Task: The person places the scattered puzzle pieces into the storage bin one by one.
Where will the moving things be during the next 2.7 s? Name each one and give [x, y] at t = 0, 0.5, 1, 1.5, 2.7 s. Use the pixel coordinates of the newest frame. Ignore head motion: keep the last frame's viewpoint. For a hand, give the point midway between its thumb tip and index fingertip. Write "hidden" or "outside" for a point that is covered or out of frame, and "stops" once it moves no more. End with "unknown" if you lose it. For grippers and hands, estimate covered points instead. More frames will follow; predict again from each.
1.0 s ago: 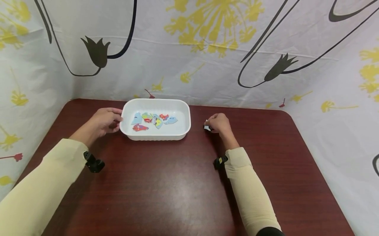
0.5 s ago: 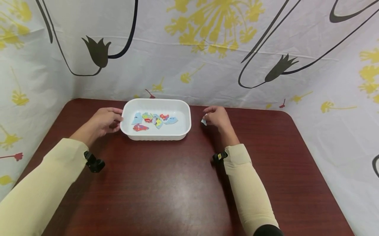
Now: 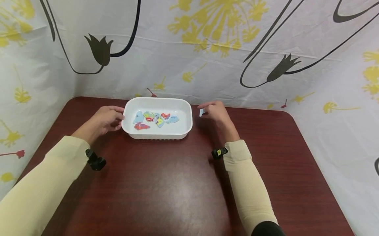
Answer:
light blue puzzle piece: [201, 113] [196, 109] [186, 110] [174, 113] [153, 126]
right hand: [206, 109] [200, 107] [190, 107] [178, 110] [159, 124]

